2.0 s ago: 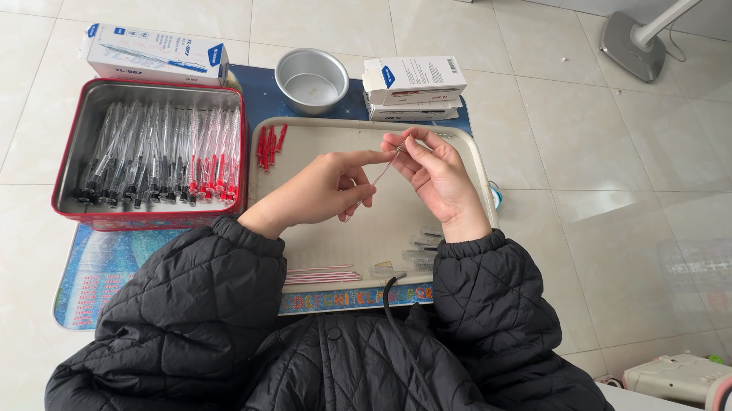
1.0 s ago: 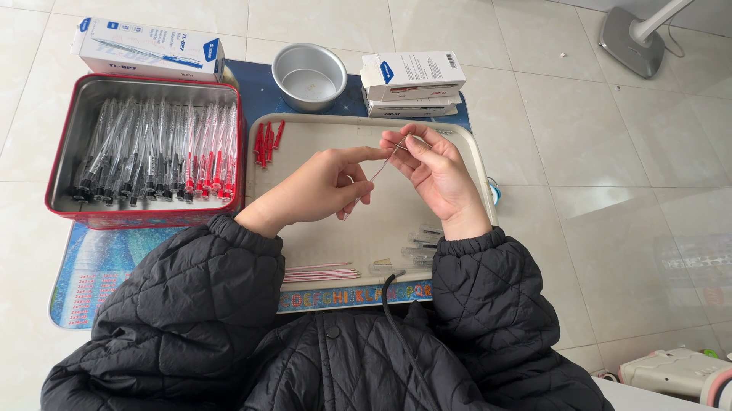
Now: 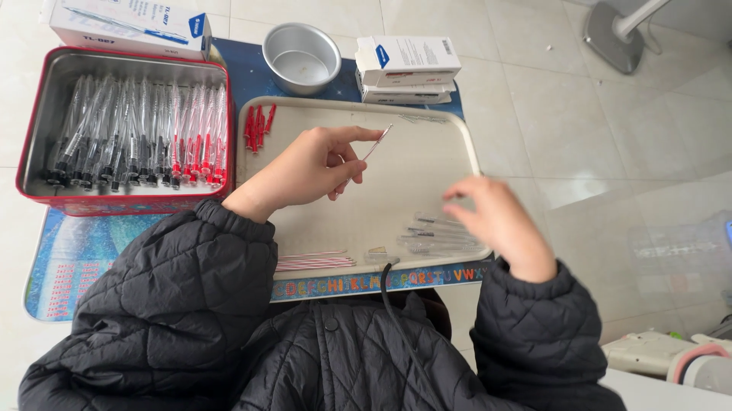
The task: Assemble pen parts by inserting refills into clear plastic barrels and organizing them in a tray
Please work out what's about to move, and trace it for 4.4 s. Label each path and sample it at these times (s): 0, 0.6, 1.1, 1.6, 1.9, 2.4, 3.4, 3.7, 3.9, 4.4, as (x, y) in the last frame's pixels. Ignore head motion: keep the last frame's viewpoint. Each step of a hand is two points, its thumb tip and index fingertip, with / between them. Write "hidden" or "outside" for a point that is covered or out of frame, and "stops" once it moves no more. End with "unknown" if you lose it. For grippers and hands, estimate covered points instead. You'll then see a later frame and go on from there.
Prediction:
red ink refill: (369, 152) (382, 180) (386, 190) hidden hidden hidden hidden hidden hidden hidden
small metal spring: (385, 131) (403, 176) hidden hidden hidden hidden hidden hidden hidden hidden
clear pen barrel: (440, 221) (440, 189) (426, 194) (420, 175) (412, 181) (412, 180) (414, 181) (403, 188) (403, 184) (403, 190)
red pen clip plunger: hidden hidden hidden hidden hidden (380, 150) (378, 165) (384, 179) (384, 175) (390, 187)
left hand: (357, 167)/(379, 138) (363, 184)/(384, 178) (359, 189)/(375, 189) (308, 114)/(300, 101) (272, 137)/(267, 133) (363, 160)/(368, 151) (365, 163)/(368, 158) (366, 174)/(372, 168) (375, 161)/(381, 162) (380, 178)/(388, 175)
right hand: (451, 206)/(443, 195) (438, 191)/(433, 186) (427, 197)/(423, 192) (420, 185)/(419, 177) (409, 184)/(410, 178) (410, 182)/(410, 171) (409, 184)/(408, 171) (399, 188)/(397, 177) (402, 186)/(402, 173) (400, 195)/(404, 185)

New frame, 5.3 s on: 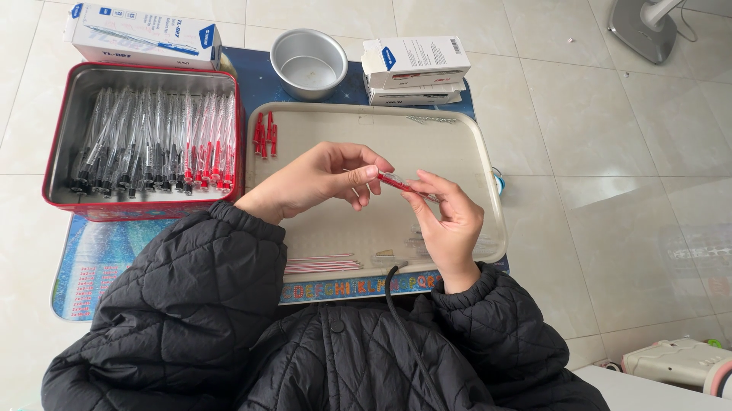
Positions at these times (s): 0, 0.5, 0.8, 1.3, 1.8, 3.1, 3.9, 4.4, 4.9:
clear pen barrel: (407, 188) (400, 186) (280, 121) hidden hidden hidden hidden hidden hidden
red pen clip plunger: (391, 182) (388, 183) (259, 121) hidden hidden hidden hidden hidden hidden
blue patterned lap table: (245, 192) (245, 192) (245, 192) (245, 192) (293, 187) (293, 197) stops
small metal spring: hidden hidden hidden hidden hidden (417, 127) (432, 259) (428, 259) (404, 262)
left hand: (379, 173)/(387, 177) (379, 181)/(381, 178) (263, 125)/(265, 138) (71, 165)/(41, 148) (76, 199)/(55, 181) (310, 262)/(300, 270) (360, 297)/(377, 285) (361, 298)/(378, 286) (358, 289)/(377, 275)
right hand: (405, 192)/(418, 173) (399, 190)/(399, 185) (411, 186)/(441, 149) (511, 196)/(500, 195) (517, 189)/(488, 191) (425, 131)/(425, 131) (435, 261)/(427, 259) (431, 260)/(422, 260) (423, 271)/(411, 252)

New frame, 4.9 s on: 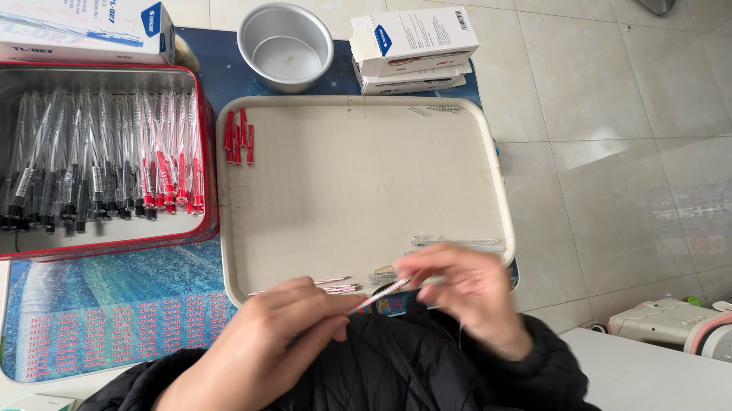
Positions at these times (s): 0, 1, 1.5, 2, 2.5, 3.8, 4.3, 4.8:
red ink refill: (364, 305) (341, 284) (354, 290) (353, 286) hidden hidden hidden hidden
small metal spring: (397, 285) (370, 265) (386, 281) (382, 276) hidden hidden hidden hidden
clear pen barrel: hidden (444, 240) (432, 262) (421, 263) hidden (415, 250) (416, 256) (399, 262)
red pen clip plunger: hidden hidden hidden hidden hidden (353, 249) (370, 267) (382, 267)
left hand: (342, 322)/(365, 302) (319, 303)/(342, 278) (328, 309)/(352, 289) (326, 304)/(347, 284) (423, 284)/(399, 272) (336, 251)/(341, 252) (346, 265)/(350, 260) (363, 273)/(373, 260)
right hand: (418, 293)/(404, 266) (443, 249)/(442, 243) (417, 260)/(425, 260) (415, 259)/(420, 262) (414, 263)/(414, 260) (409, 253)/(412, 241) (403, 262)/(411, 246) (392, 264)/(399, 252)

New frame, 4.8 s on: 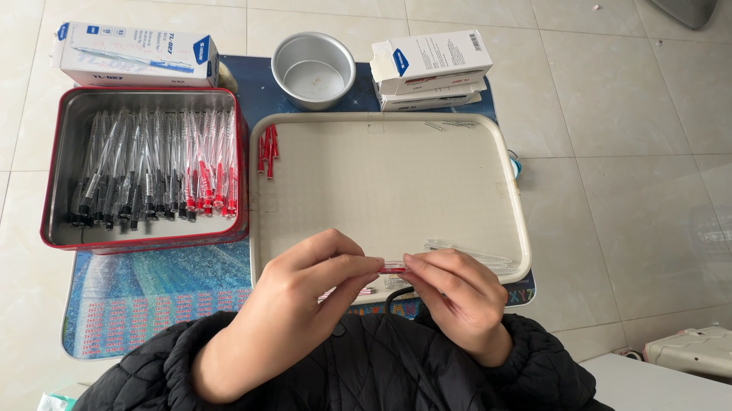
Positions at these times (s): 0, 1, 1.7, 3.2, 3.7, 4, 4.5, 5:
clear pen barrel: (409, 268) (404, 275) (219, 170) hidden hidden hidden hidden hidden
red pen clip plunger: (391, 271) (390, 279) (217, 181) hidden hidden hidden hidden hidden
red ink refill: hidden hidden (316, 281) (317, 290) (321, 273) (363, 294) (373, 294) (361, 288)
small metal spring: hidden hidden hidden hidden (463, 257) (429, 274) (412, 285) (392, 283)
left hand: (373, 275)/(383, 264) (373, 289)/(369, 282) (215, 189)/(207, 193) (309, 293)/(295, 286) (302, 275)/(300, 284) (329, 309)/(341, 305) (353, 309)/(359, 291) (327, 292)/(341, 290)
right hand: (403, 270)/(409, 258) (398, 280)/(406, 268) (470, 234)/(468, 225) (449, 136)/(438, 137) (463, 268)/(458, 260) (431, 278)/(427, 277) (412, 289)/(409, 287) (448, 263)/(445, 247)

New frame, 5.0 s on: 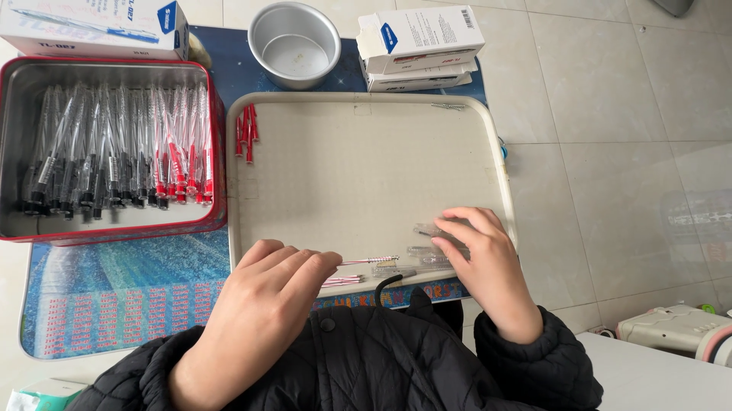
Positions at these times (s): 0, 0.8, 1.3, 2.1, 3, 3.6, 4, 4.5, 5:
clear pen barrel: (446, 235) (422, 245) (436, 245) (436, 249) (411, 259) (403, 272) (392, 272) (162, 126) hidden
red pen clip plunger: hidden hidden hidden hidden (366, 262) (385, 278) (375, 275) (150, 156) hidden
left hand: (318, 269)/(332, 266) (313, 263)/(329, 260) (335, 184)/(346, 135) (259, 149)/(275, 148) (339, 267)/(349, 264) (364, 293)/(368, 271) (370, 298)/(369, 277) (146, 174)/(138, 189) (217, 199)/(211, 211)
right hand: (438, 240)/(435, 224) (413, 249)/(415, 243) (441, 249)/(448, 232) (425, 252)/(435, 242) (403, 259)/(407, 247) (394, 280)/(409, 257) (390, 279)/(401, 269) (448, 217)/(453, 199) (439, 227)/(443, 210)

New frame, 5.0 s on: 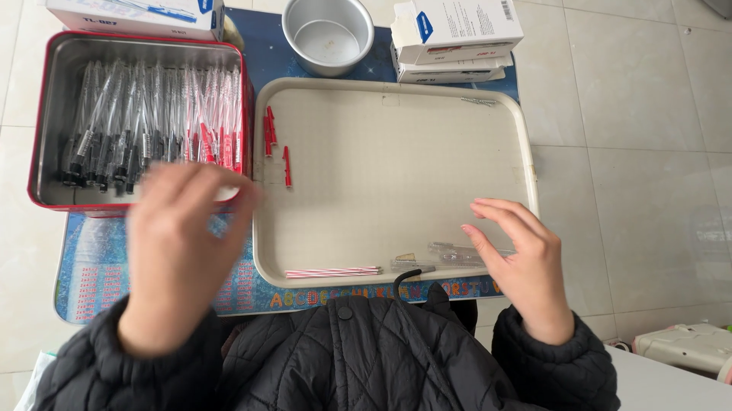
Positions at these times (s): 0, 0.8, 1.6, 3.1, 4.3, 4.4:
red ink refill: hidden (343, 268) (422, 291) (377, 260) (389, 259) hidden
small metal spring: hidden hidden (475, 236) (396, 239) hidden hidden
clear pen barrel: hidden (474, 255) hidden (458, 234) (435, 254) (426, 262)
left hand: (249, 182)/(243, 194) (326, 269)/(317, 272) (405, 324)/(439, 269) (368, 280)/(392, 241) (356, 266)/(379, 252) (379, 279)/(394, 257)
right hand: (467, 227)/(472, 210) (472, 107)/(471, 108) (483, 237)/(470, 233) (461, 233)/(450, 219) (455, 253)/(435, 244) (445, 263)/(427, 251)

